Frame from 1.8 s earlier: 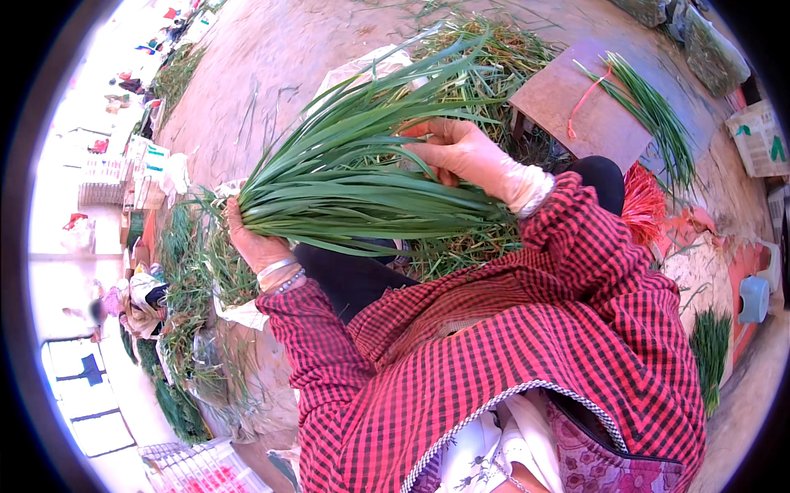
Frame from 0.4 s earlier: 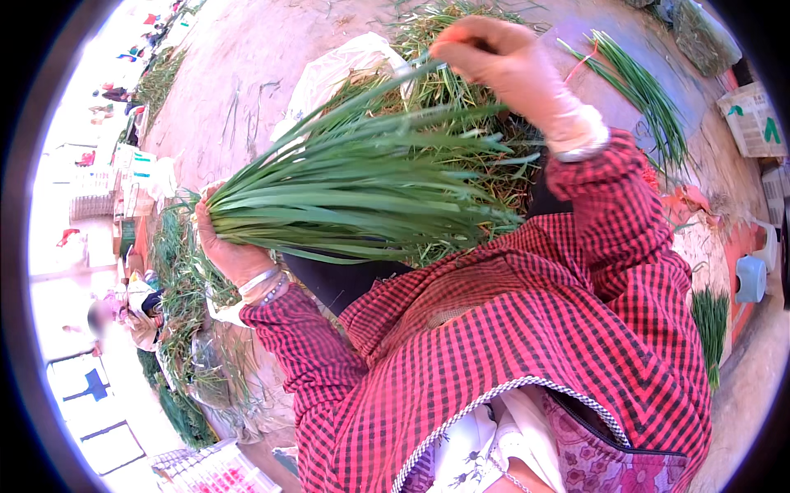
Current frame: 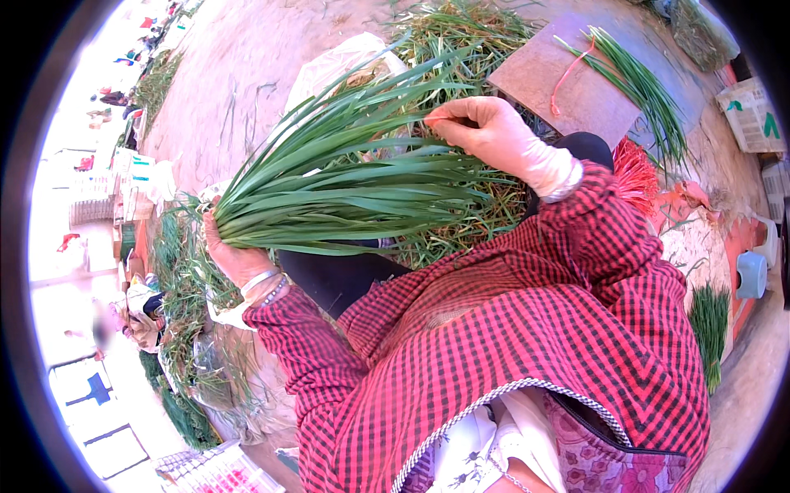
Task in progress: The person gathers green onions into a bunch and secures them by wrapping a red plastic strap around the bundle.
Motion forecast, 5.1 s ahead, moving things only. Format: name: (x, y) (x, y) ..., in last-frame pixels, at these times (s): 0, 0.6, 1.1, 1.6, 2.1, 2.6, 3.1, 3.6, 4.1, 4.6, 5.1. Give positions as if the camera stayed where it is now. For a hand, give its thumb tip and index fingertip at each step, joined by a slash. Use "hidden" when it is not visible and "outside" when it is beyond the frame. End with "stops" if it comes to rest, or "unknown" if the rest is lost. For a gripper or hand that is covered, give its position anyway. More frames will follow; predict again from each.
bunch of trimmed green onions: (339, 179) (346, 180) (347, 184) (353, 175) (355, 174) (345, 174) (296, 155) (319, 138) (329, 134) (310, 119) (597, 23)
left hand: (206, 217)/(217, 197) (214, 210)/(227, 191) (220, 208)/(231, 190) (230, 198)/(242, 181) (231, 199)/(243, 182) (220, 206)/(229, 189) (208, 254)/(215, 235) (210, 227)/(219, 212) (215, 205)/(226, 187) (235, 73)/(244, 65) outside
right hand: (440, 128)/(432, 120) (409, 148)/(404, 133) (399, 157)/(393, 148) (410, 128)/(401, 120) (400, 149)/(398, 144) (456, 107)/(449, 111) (483, 113)/(473, 96) (413, 115)/(411, 104) (410, 126)/(408, 119) (487, 70)/(495, 2) (592, 31)/outside

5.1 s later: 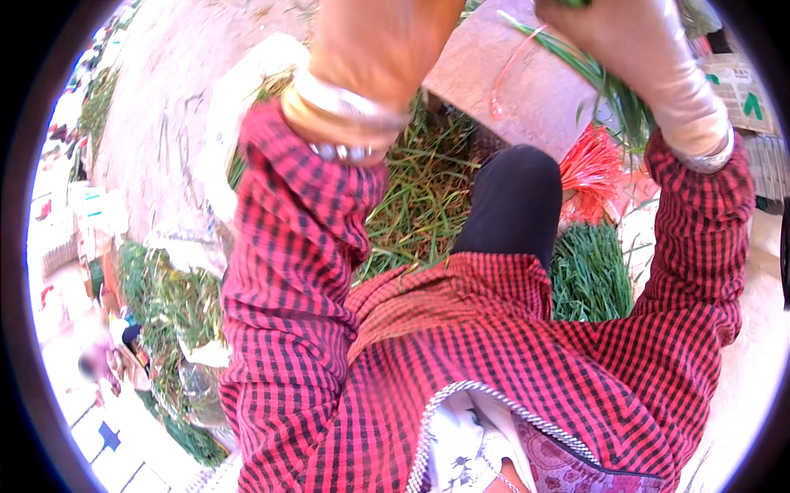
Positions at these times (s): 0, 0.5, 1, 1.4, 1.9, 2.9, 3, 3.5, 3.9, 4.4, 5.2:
bunch of trimmed green onions: (570, 5) (527, 67) stops
single green onion stalk: hidden hidden (386, 178) (303, 184) (322, 143) hidden hidden hidden hidden hidden hidden
bunch of green onions with dry brown leaves: hidden hidden hidden hidden hidden hidden hidden (285, 109) (287, 139) (289, 102) (270, 110)
left hand: outside (365, 223)/(374, 242) (354, 191)/(355, 197) (248, 211)/(254, 193) (295, 175)/(291, 151) (252, 182)/(251, 175) (282, 192)/(280, 192) (298, 116)/(276, 94) (331, 118)/(310, 99) (302, 107)/(295, 100) (275, 103)/(273, 92)
right hand: (561, 11)/outside (512, 70)/(524, 29) (427, 95)/(417, 53) (335, 182)/(318, 160) (361, 150)/(363, 132) (395, 77)/(387, 60) (338, 117)/(331, 104) (342, 99)/(353, 91) (330, 88)/(345, 87) (332, 44)/(328, 52) (283, 91)/(292, 79)

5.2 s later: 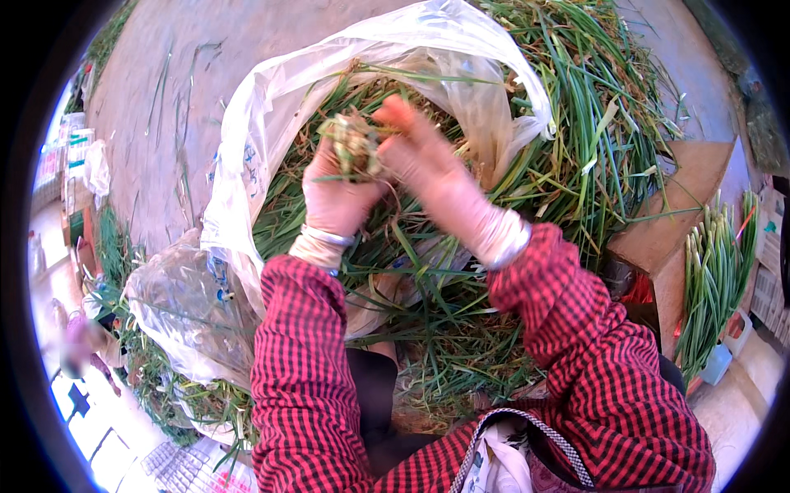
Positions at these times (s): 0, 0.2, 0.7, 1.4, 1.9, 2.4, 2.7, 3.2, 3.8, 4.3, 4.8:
bunch of green onions with dry brown leaves: (349, 160) (301, 189) (215, 247) (344, 432) (338, 428) (352, 448) (367, 443) (370, 467) (369, 468) outside (619, 367)
clump of discarded onion leaves: (463, 320) (463, 320) (463, 320) (463, 320) (547, 299) (517, 271) (511, 255) (634, 76) (592, 135) stops
left hand: (364, 151)/(359, 121) (267, 169)/(250, 137) (166, 266)/(153, 234) (254, 489)/(211, 442) (276, 466)/(199, 419) (336, 483)/(209, 443) (355, 450)/(249, 418) (382, 481)/(261, 439) outside/(227, 437) outside (611, 373)/(637, 363)
right hand: (397, 140)/(402, 103) (466, 130)/(448, 128) (385, 239)/(376, 197) (565, 276)/(575, 282) (567, 253)/(599, 256) (496, 274)/(496, 261) (499, 250)/(501, 233) unknown

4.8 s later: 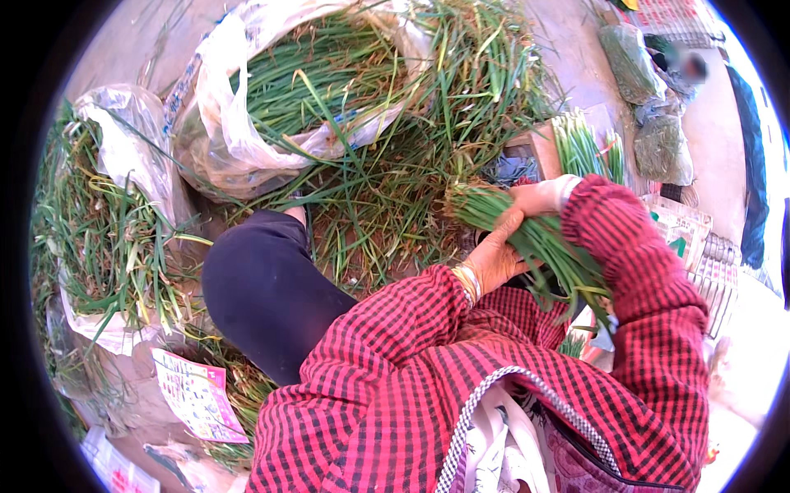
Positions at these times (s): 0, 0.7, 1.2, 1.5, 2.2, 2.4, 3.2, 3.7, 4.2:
bunch of green onions with dry brown leaves: (518, 224) (500, 204) (466, 218) (464, 211) (405, 307) (360, 305) (372, 275) (392, 281) (400, 305)
left hand: (514, 209)/(533, 216) (522, 218)/(533, 241) (488, 245)/(494, 248) (459, 324)/(462, 288) (388, 424)/(389, 388) (370, 416)/(370, 378) (365, 389)/(356, 357) (371, 391)/(365, 349) (367, 412)/(362, 372)
right hand: (499, 227)/(503, 217) (515, 226)/(521, 209) (518, 239)/(497, 240) (571, 158)/(519, 132) (588, 124)/(564, 114) (553, 174)/(548, 157) (532, 194)/(524, 171) (471, 210)/(462, 197) (512, 232)/(504, 189)

